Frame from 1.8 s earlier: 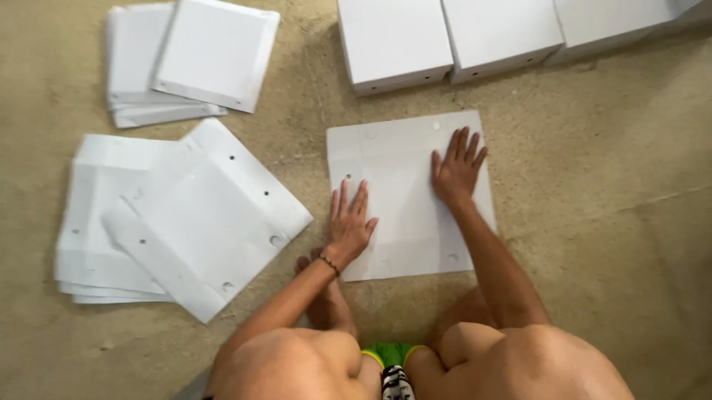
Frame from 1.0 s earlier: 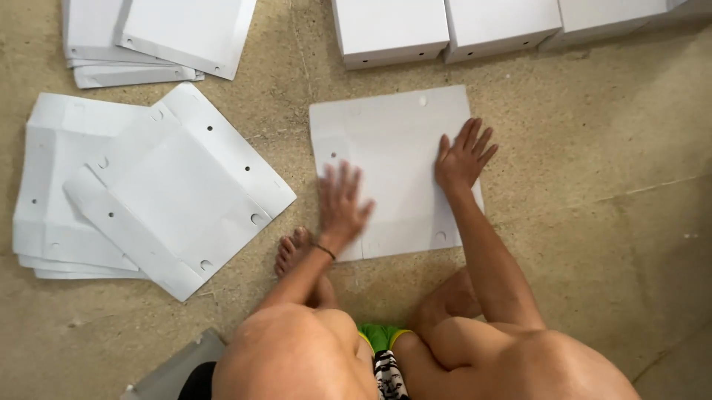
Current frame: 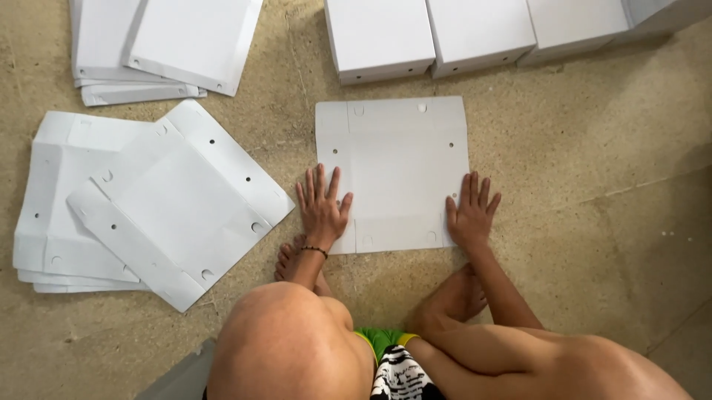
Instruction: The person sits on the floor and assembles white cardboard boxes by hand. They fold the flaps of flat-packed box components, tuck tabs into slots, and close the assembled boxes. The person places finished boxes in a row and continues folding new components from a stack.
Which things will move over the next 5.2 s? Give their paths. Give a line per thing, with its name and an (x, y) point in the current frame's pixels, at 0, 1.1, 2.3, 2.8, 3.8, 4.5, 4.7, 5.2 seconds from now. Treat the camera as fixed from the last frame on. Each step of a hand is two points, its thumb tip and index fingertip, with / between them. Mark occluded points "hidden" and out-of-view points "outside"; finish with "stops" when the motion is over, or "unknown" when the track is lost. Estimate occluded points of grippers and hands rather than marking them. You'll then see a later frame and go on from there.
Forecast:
white and grey cardboard box blank: (393, 176) (507, 162) (403, 174) (380, 178) (377, 179) (390, 179) stops
left hand: (353, 195)/(338, 169) (345, 197)/(326, 169) (350, 199)/(321, 169) (378, 209)/(374, 180) (364, 196)/(353, 127) (379, 216)/(359, 181) (379, 215)/(359, 180) (375, 211)/(360, 181)
right hand: (448, 200)/(467, 176) (576, 204)/(579, 187) (424, 201)/(455, 183) (384, 190)/(397, 159) (392, 150)/(400, 121) (413, 208)/(425, 180) (413, 207)/(425, 180) (408, 262)/(415, 215)

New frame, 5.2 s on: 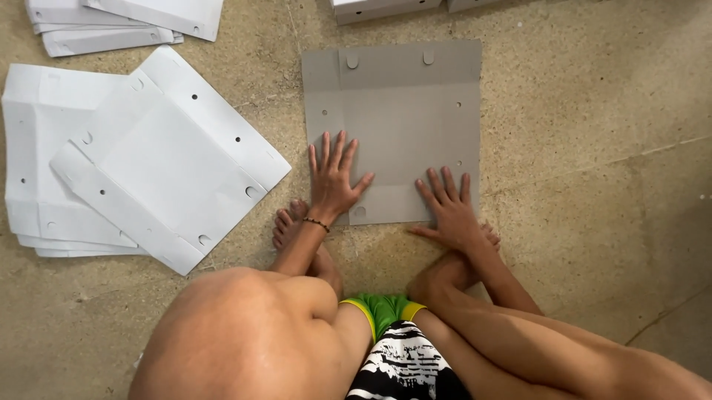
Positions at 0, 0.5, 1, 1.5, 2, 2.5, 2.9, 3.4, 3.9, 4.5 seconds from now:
white and grey cardboard box blank: (393, 133) (397, 134) (390, 133) (389, 141) (389, 141) (388, 146) (389, 141) (390, 143) (393, 139) (385, 148)
left hand: (373, 174)/(356, 141) (332, 184)/(297, 145) (383, 202)/(371, 157) (377, 217)/(376, 150) (379, 218)/(374, 148) (384, 185)/(369, 138) (385, 100)/(359, 66) (394, 195)/(379, 157) (390, 114)/(368, 75) (399, 195)/(385, 149)
right hand: (408, 229)/(417, 178) (460, 194)/(488, 173) (404, 203)/(415, 176) (396, 161)/(412, 128) (385, 107)/(408, 70) (394, 186)/(411, 152) (391, 185)/(412, 150) (392, 182)/(414, 148) (395, 179)/(416, 146) (375, 99)/(396, 64)

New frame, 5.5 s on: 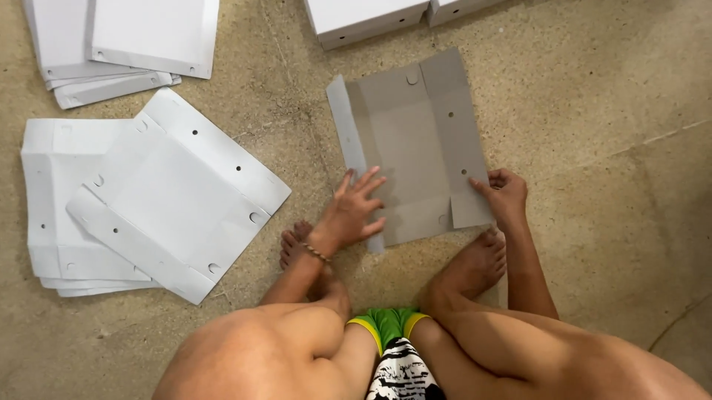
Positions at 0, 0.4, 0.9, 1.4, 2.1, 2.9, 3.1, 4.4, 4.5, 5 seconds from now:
white and grey cardboard box blank: (409, 153) (395, 154) (392, 157) (398, 145) (399, 143) (393, 142) (393, 142) (406, 143) stops
left hand: (383, 225)/(381, 210) (326, 230)/(341, 208) (353, 271)/(365, 216) (333, 229)/(337, 213) (342, 196)/(343, 191) (370, 173)/(359, 140) (370, 172)/(359, 139) (383, 246)/(380, 187) (379, 243)/(377, 185) (380, 205)/(363, 179)
right hand: (471, 181)/(484, 178) (461, 211)/(466, 183) (454, 235)/(450, 198) (464, 231)/(460, 196) (472, 165)/(496, 135) (435, 134)/(450, 114) (436, 135)/(448, 115) (438, 182)/(449, 149) (435, 207)/(448, 164) (436, 239)/(459, 187)

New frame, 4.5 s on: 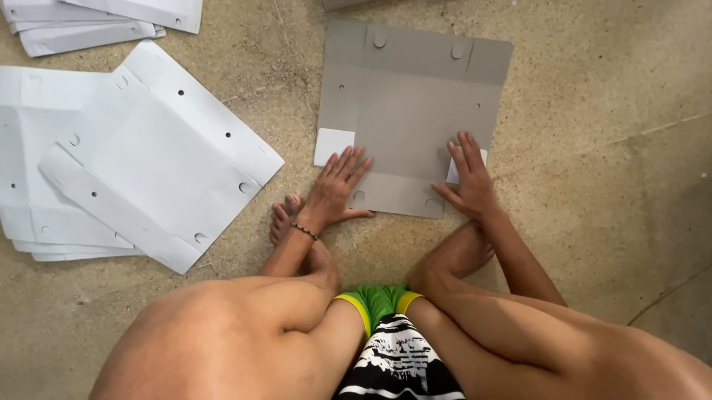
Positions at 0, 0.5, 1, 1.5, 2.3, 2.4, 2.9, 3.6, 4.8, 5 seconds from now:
white and grey cardboard box blank: (409, 120) (411, 117) (396, 108) (396, 109) (396, 107) (396, 108) (393, 107) (395, 105) (377, 122) (385, 145)
left hand: (373, 221)/(374, 162) (376, 183)/(360, 154) (373, 156)/(355, 123) (394, 202)/(396, 171) (386, 194)/(392, 168) (385, 192)/(391, 166) (385, 194)/(389, 164) (378, 187)/(383, 161) (365, 179)/(336, 163) (363, 195)/(342, 167)
right hand: (431, 187)/(449, 143) (431, 219)/(458, 168) (410, 163)/(457, 134) (412, 164)/(442, 136) (420, 178)/(419, 158) (425, 177)/(423, 158) (396, 191)/(394, 166) (432, 175)/(428, 161) (398, 214)/(399, 206) (448, 184)/(455, 168)

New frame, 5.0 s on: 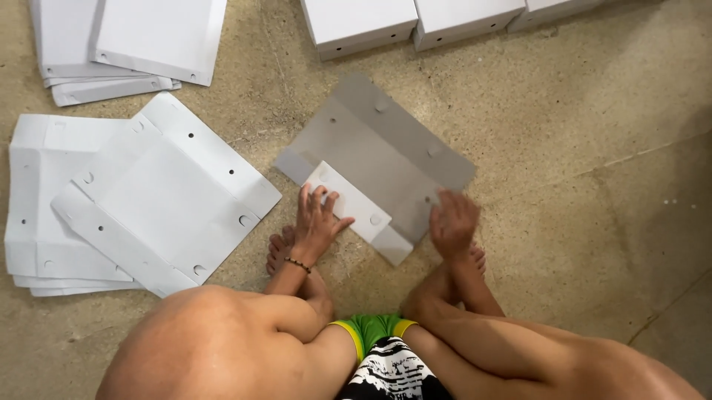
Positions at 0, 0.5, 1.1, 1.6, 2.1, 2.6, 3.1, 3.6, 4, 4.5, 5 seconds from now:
white and grey cardboard box blank: (373, 172) (392, 175) (381, 170) (378, 159) stops
left hand: (355, 220)/(334, 194) (360, 195)/(341, 169) (338, 198)/(361, 149) (312, 231)/(318, 193) (311, 180)/(297, 162) (321, 185)/(318, 179) (334, 192)/(319, 181) (333, 207)/(322, 184) (333, 205)/(320, 185) (341, 195)/(319, 181) (350, 196)/(325, 180)
right hand: (432, 206)/(438, 191) (427, 216)/(438, 216) (427, 225)/(441, 190) (427, 235)/(436, 200) (449, 189)/(451, 189) (426, 181)/(444, 177) (435, 191)/(445, 180) (426, 213)/(441, 182) (423, 209)/(442, 182) (418, 190)/(444, 180) (388, 198)/(436, 179)

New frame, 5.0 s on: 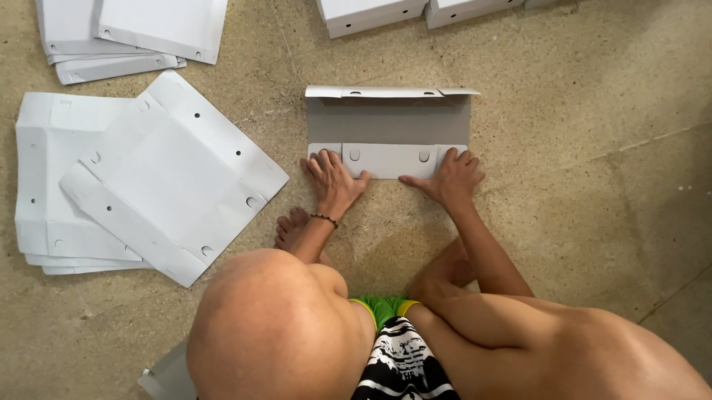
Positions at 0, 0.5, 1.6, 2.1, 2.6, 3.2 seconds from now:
left hand: (361, 178)/(336, 161) (391, 178)/(336, 154) (362, 171)/(304, 128) (363, 168)/(340, 161) (369, 169)/(343, 162) (343, 192)/(333, 187)
right hand: (400, 181)/(450, 162) (390, 183)/(444, 164) (420, 174)/(450, 164) (412, 174)/(434, 174) (415, 172)/(436, 174) (456, 190)/(497, 157)

